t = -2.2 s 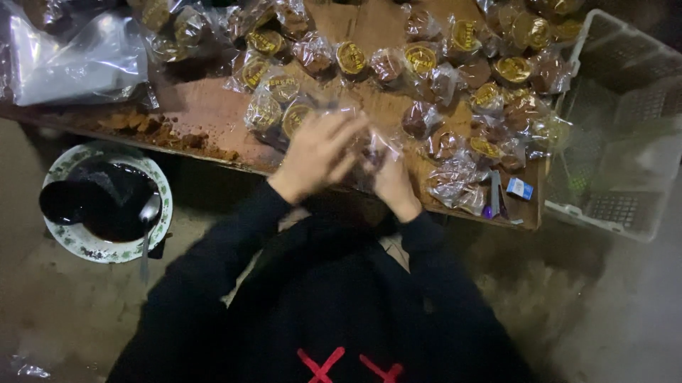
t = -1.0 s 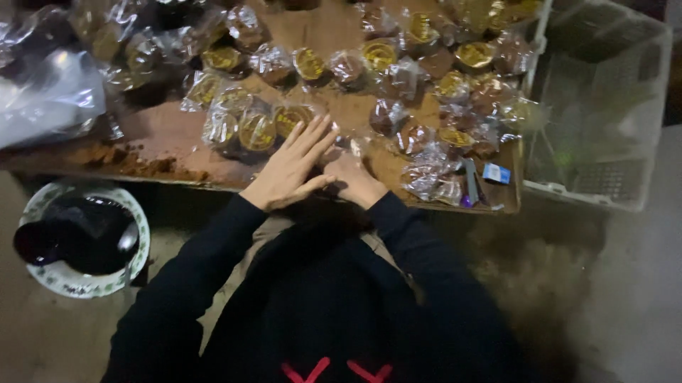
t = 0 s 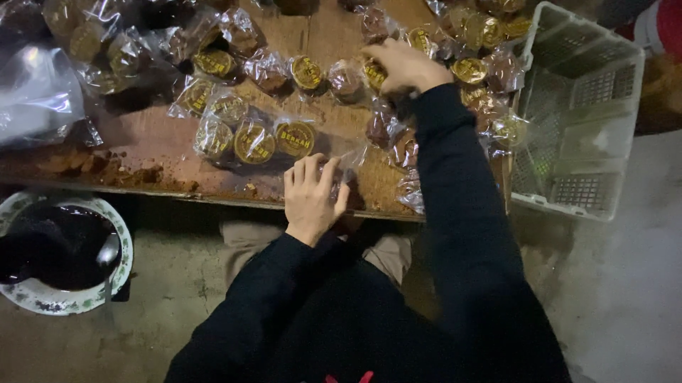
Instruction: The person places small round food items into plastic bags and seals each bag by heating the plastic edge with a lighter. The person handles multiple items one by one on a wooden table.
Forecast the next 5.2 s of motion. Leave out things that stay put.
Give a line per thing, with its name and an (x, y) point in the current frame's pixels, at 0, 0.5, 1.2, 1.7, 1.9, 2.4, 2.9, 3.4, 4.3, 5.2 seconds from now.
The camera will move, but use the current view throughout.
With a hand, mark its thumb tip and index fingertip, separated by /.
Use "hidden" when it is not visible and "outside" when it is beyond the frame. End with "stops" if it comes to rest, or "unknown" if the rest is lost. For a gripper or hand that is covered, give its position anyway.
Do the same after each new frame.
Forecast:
clear plastic bag of round brown cakes: (273, 144) (269, 137) (265, 139) (264, 142) (270, 143) (268, 149) (270, 156) (262, 148) (269, 157) (262, 152)
wrapped round cake with gold label: (376, 72) (366, 3) (225, 31) (369, 186) (346, 180) (312, 175) (312, 181) (286, 171) hidden hidden
left hand: (342, 182)/(335, 160) (337, 179)/(329, 165) (337, 177)/(326, 166) (338, 184)/(331, 175) (331, 196)/(328, 173) (335, 206)/(338, 183) (303, 151)/(294, 126) (336, 223)/(300, 201) (320, 173)/(309, 126) (322, 223)/(324, 152)
right hand: (389, 92)/(362, 47) (362, 19)/outside (232, 44)/(210, 0) (363, 175)/(348, 165) (337, 180)/(328, 164) (317, 165)/(319, 145) (318, 174)/(329, 174) (307, 175)/(317, 185) (321, 183)/(320, 171) (296, 183)/(309, 152)

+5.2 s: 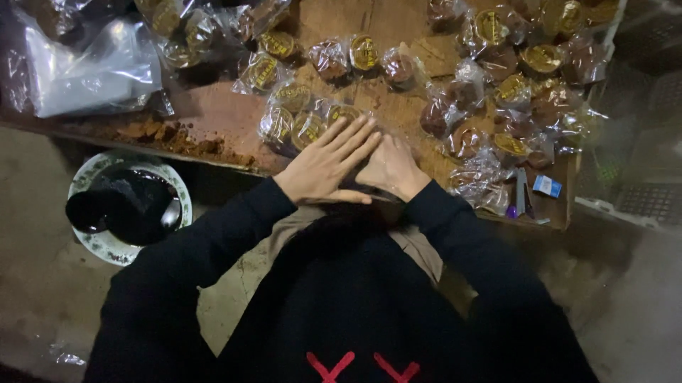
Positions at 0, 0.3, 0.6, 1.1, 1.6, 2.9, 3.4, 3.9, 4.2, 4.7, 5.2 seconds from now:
clear plastic bag of round brown cakes: (318, 133) (326, 139) (344, 144) (448, 183) (420, 200) (411, 196) (405, 182) (428, 169) (439, 175) (429, 181) (433, 170)
purple and metal stapler: (519, 194) (519, 194) (519, 194) (519, 194) (519, 194) (519, 194) (519, 194) (519, 186) (523, 175) (481, 186) (493, 169)
left hand: (371, 208)/(381, 136) (323, 182)/(324, 116) (353, 125)/(363, 68) (418, 159)/(425, 157) (416, 209)/(423, 180) (404, 185)/(389, 192) (410, 191)/(408, 175) (422, 168)/(418, 160) (440, 176)/(435, 171) (460, 183)/(452, 181) (451, 177)/(448, 170)
right hand: (345, 167)/(360, 137) (421, 148)/(382, 132) (387, 136)/(386, 98) (576, 243)/(584, 248) (413, 212)/(417, 206) (430, 182)/(433, 175) (418, 180)/(426, 179) (518, 196)/(531, 179) (519, 194)/(532, 174) (546, 167)/(496, 182) (594, 164)/(515, 163)

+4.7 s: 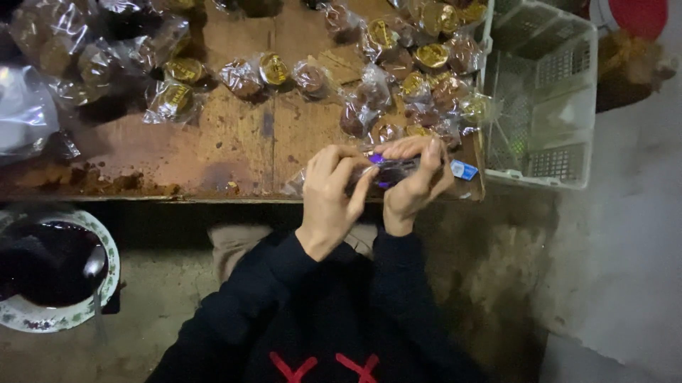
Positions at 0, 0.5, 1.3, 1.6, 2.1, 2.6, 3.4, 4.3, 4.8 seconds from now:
clear plastic bag of round brown cakes: (346, 172) (347, 162) (335, 146) (346, 164) (344, 156) (342, 156) (268, 130) (268, 130) (312, 142)
purple and metal stapler: (396, 169) (401, 152) (460, 190) (390, 158) (384, 154) (396, 153) (360, 193) (358, 209) (381, 184)
left hand: (374, 169)/(367, 168) (364, 165)/(360, 159) (337, 144)/(331, 138) (353, 161)/(347, 157) (359, 164)/(358, 158) (345, 156)/(342, 150) (354, 214)/(341, 208) (220, 123)/(203, 109) (299, 134)/(300, 130)
right hand: (435, 140)/(403, 162) (470, 131)/(413, 142) (476, 167)/(454, 187) (419, 136)/(391, 155) (435, 141)/(387, 148) (457, 125)/(411, 143) (380, 135)/(364, 182) (358, 180)/(355, 200) (347, 164)/(348, 156)

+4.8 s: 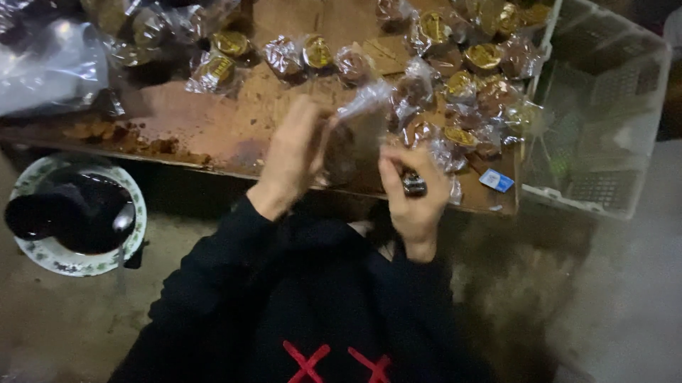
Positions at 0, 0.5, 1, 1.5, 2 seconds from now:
clear plastic bag of round brown cakes: (346, 133) (365, 163) (375, 168) (385, 161) (355, 123)
purple and metal stapler: (412, 184) (411, 164) (411, 167) (448, 168) (433, 183)
left hand: (335, 123)/(337, 119) (375, 163)/(370, 151) (387, 167)/(383, 162) (394, 166)/(390, 161) (346, 124)/(343, 103)
right hand: (379, 160)/(382, 151) (394, 159)/(393, 149) (447, 165)/(407, 162) (530, 169)/(471, 163) (485, 163)/(448, 170)

